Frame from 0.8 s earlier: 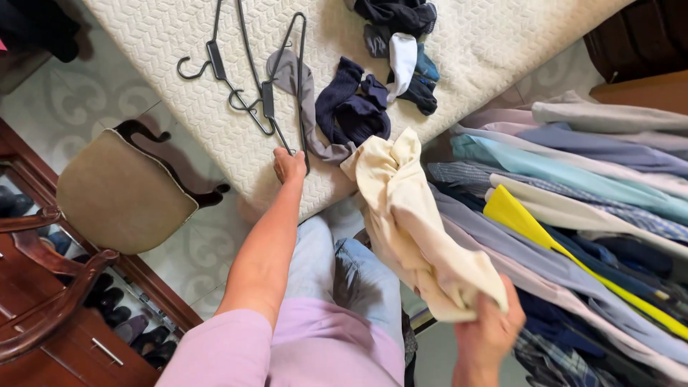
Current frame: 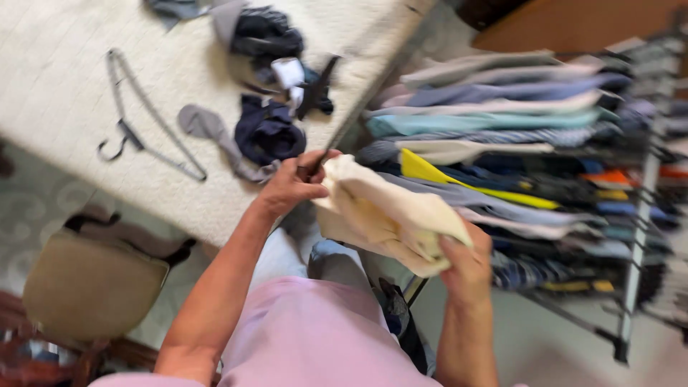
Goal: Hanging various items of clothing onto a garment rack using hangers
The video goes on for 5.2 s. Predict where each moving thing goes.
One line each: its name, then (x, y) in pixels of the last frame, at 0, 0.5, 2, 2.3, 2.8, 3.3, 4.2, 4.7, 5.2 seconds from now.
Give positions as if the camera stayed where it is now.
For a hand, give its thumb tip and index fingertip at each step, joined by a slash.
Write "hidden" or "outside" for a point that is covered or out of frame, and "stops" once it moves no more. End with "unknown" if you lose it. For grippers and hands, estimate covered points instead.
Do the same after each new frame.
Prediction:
cream polo shirt: (387, 215) (446, 243) (587, 243) (590, 245) (588, 250) (549, 241) (583, 201) (604, 212) (613, 199)
black plastic hanger: (319, 102) (431, 20) outside outside (655, 159) (643, 169) outside outside outside
left hand: (328, 197)/(330, 157) (411, 187)/(412, 168) (651, 172)/(630, 181) (667, 165)/(644, 176) (593, 193)/(592, 181) (546, 213)/(559, 203) (671, 160)/(676, 130) outside outside
right hand: (444, 239)/(436, 219) (494, 292)/(487, 276) (641, 288)/(630, 279) (641, 286)/(630, 279) (628, 290)/(625, 279) (585, 297)/(596, 284) (529, 277)/(539, 266) (538, 309)/(550, 322) outside

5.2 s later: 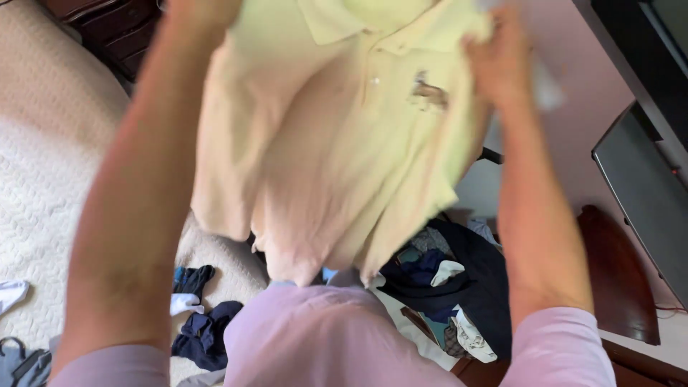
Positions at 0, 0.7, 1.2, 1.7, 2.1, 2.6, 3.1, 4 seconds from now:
cream polo shirt: (339, 134) (332, 144) (328, 147) (317, 154) (333, 119) (339, 105) (347, 103) (334, 90)
black plastic hanger: (170, 75) (254, 6) (310, 84) (293, 36) outside (341, 4) (387, 5) (389, 24)
left hand: outside (300, 108)/(299, 73) (285, 116)/(293, 87) (253, 39)/(257, 40) outside outside outside (305, 22)/(295, 23)
right hand: (465, 52)/(481, 35) (416, 85)/(415, 84) (363, 71)/(393, 82) (377, 87)/(389, 81) (419, 32)/(427, 46) (429, 12)/(445, 27) (409, 15)/(411, 14) (426, 17)/(419, 11)

